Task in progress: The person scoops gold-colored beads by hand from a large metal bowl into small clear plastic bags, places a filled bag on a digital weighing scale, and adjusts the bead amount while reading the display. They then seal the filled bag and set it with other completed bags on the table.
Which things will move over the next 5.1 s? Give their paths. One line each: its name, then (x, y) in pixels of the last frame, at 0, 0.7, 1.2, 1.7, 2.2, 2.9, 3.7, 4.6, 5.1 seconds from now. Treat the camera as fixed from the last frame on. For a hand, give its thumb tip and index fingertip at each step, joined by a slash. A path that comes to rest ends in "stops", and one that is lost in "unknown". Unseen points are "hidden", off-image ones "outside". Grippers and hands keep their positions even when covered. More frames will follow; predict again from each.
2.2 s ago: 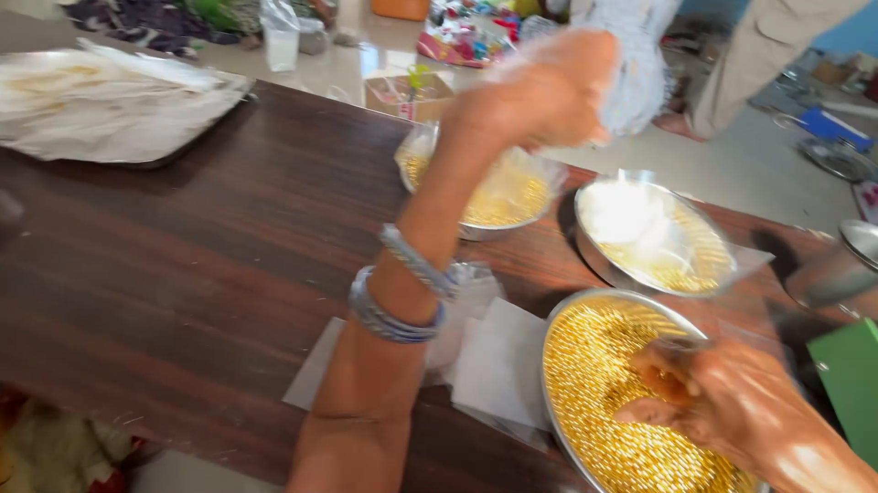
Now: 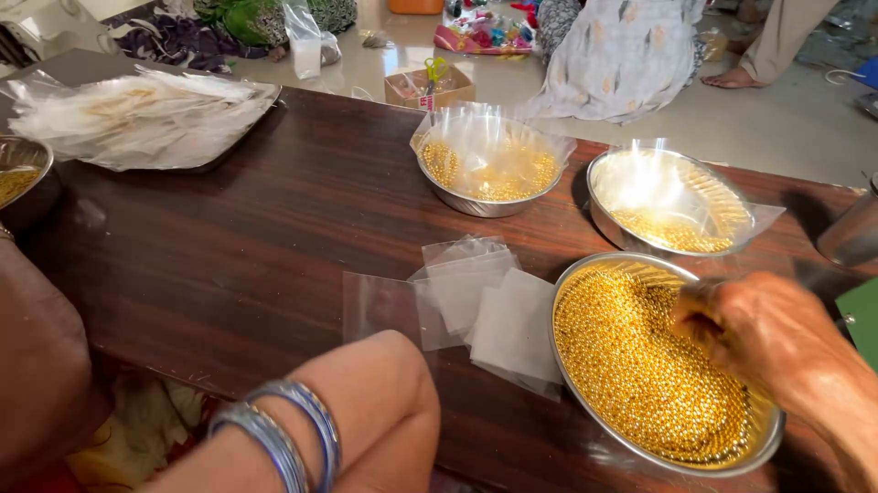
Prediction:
small clear plastic bag: (383, 312) (588, 274) (774, 318) outside (802, 372) (816, 367) stops
right hand: (703, 326)/(697, 309) (601, 287)/(585, 280) (753, 324)/(751, 300) outside (836, 374)/(813, 334) (837, 402)/(842, 375) (785, 430)/(786, 401) (870, 435)/outside (823, 422)/(814, 393)

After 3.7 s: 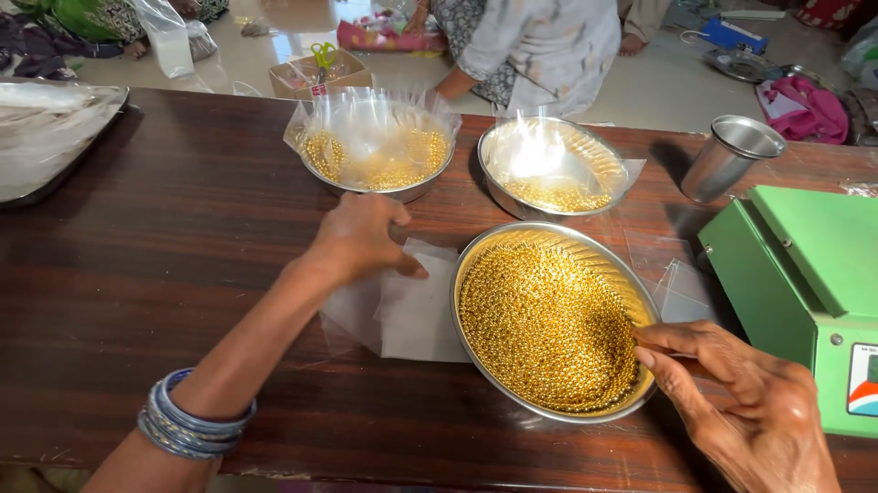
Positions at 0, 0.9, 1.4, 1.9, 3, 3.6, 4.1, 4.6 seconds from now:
small clear plastic bag: (675, 285) (675, 285) (675, 285) (685, 297) (659, 265) (590, 245) (638, 267) (618, 261)
left hand: (419, 278)/(393, 247) (423, 290)/(415, 262) (505, 269)/(499, 222) (562, 285)/(564, 225) (618, 267)/(613, 232) (585, 240)/(590, 221) (595, 273)/(597, 253) (640, 326)/(602, 228)
right hand: (657, 363)/(655, 336) (724, 350)/(734, 328) (695, 346)/(685, 322) (673, 343)/(671, 318) (694, 287)/(678, 267) (656, 287)/(617, 282) (665, 288)/(653, 293) (618, 289)/(632, 300)

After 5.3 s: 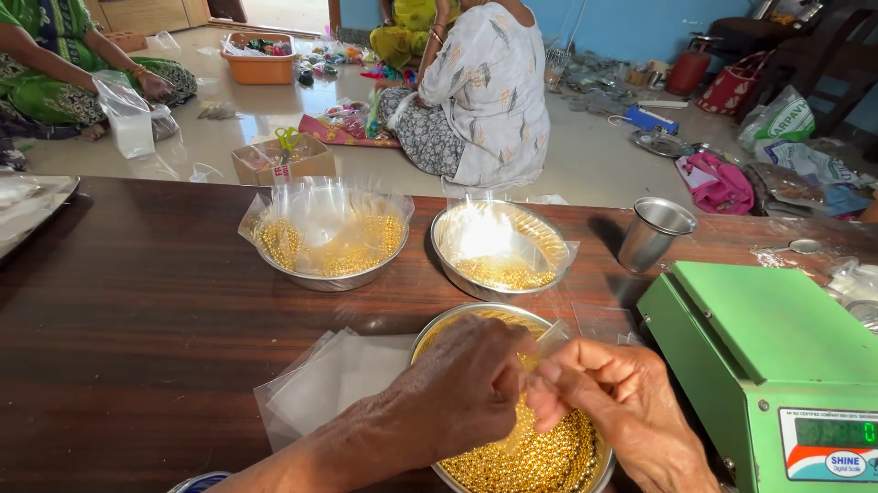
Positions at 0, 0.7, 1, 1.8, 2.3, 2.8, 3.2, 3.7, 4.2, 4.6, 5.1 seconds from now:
small clear plastic bag: (538, 356) (530, 400) (518, 423) hidden hidden hidden (524, 389) (517, 373) (520, 363) (511, 361) (519, 356)
left hand: (514, 375)/(520, 362) (507, 404)/(524, 360) (515, 401)/(528, 363) (516, 436)/(523, 428) (505, 408)/(500, 388) (501, 398)/(491, 386) (513, 397)/(500, 378) (517, 404)/(498, 364) (502, 388)/(483, 348) (493, 383)/(470, 354) (499, 390)/(486, 343)
right hand: (549, 371)/(540, 396) (555, 433)/(546, 408) (554, 434)/(530, 395) (532, 452)/(526, 432) (543, 454)/(534, 431) (522, 472)/(524, 397) (524, 427)/(516, 415) (523, 352)/(522, 355) (574, 368)/(571, 369) (502, 478)/(495, 406) (569, 409)/(536, 397)

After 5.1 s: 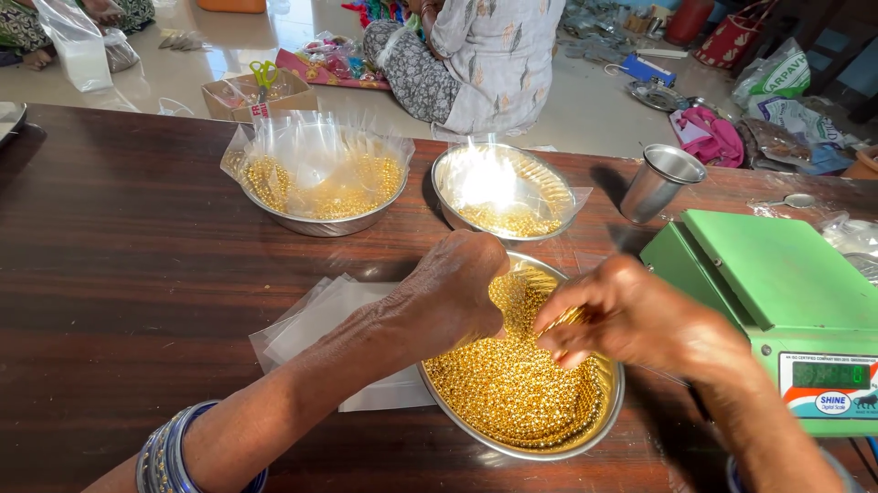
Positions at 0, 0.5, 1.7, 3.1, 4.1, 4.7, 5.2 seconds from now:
small clear plastic bag: (519, 299) (517, 291) (546, 277) (725, 266) (802, 253) (825, 258) (824, 256)
left hand: (497, 332)/(484, 284) (516, 338)/(491, 300) (531, 283)/(522, 246) (716, 243)/(702, 250) (780, 271)/(791, 250) (780, 292)/(807, 257) (752, 313)/(803, 258)
right hand: (568, 350)/(535, 338) (534, 300)/(520, 284) (595, 283)/(590, 274) (814, 270)/(807, 259) (861, 278)/(856, 245) outside outside

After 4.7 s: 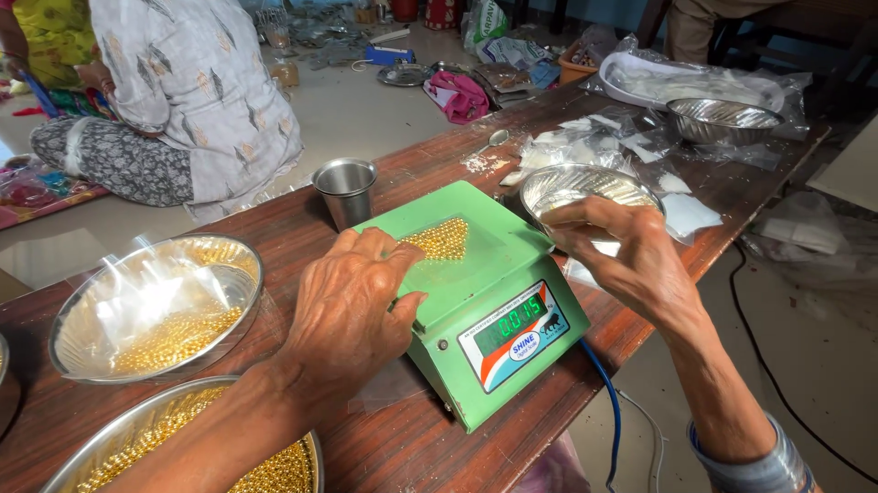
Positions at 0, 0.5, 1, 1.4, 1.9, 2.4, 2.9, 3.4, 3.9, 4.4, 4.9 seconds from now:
small clear plastic bag: (442, 246) (440, 245) (440, 245) (440, 245) (440, 245) (440, 245) (426, 247) outside outside outside outside
left hand: (418, 304)/(420, 258) (389, 351)/(393, 277) (398, 351)/(396, 276) (439, 345)/(414, 264) (435, 300)/(427, 268) (399, 307)/(415, 247) (379, 284)/(394, 269) (175, 449)/(153, 465) outside/(157, 468) outside outside
right hand: (562, 240)/(550, 219) (651, 315)/(643, 301) (667, 329)/(659, 318) (664, 350)/(654, 341) (655, 363)/(646, 354) (518, 246)/(513, 230) (494, 255)/(485, 243) (272, 483)/(256, 455) outside outside outside

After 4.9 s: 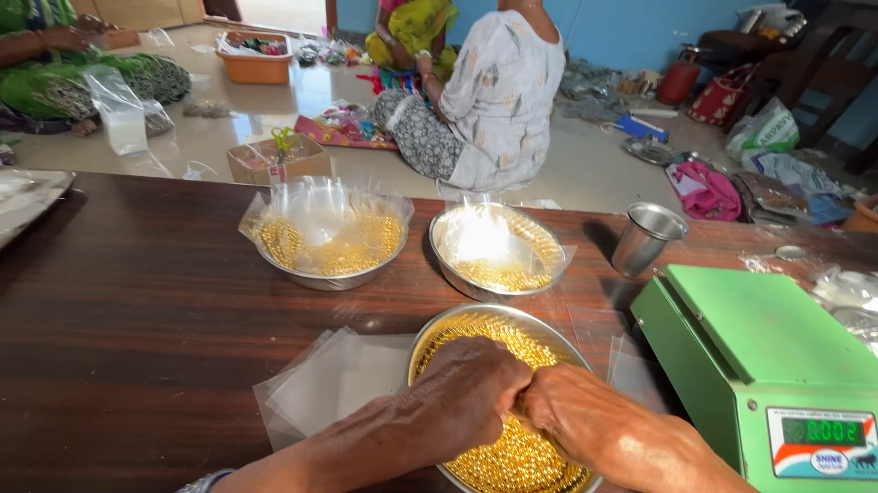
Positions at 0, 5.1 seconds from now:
small clear plastic bag: (521, 408) (777, 307)
left hand: (499, 403)/(502, 399) (683, 334)/(759, 292)
right hand: (534, 421)/(515, 411) outside

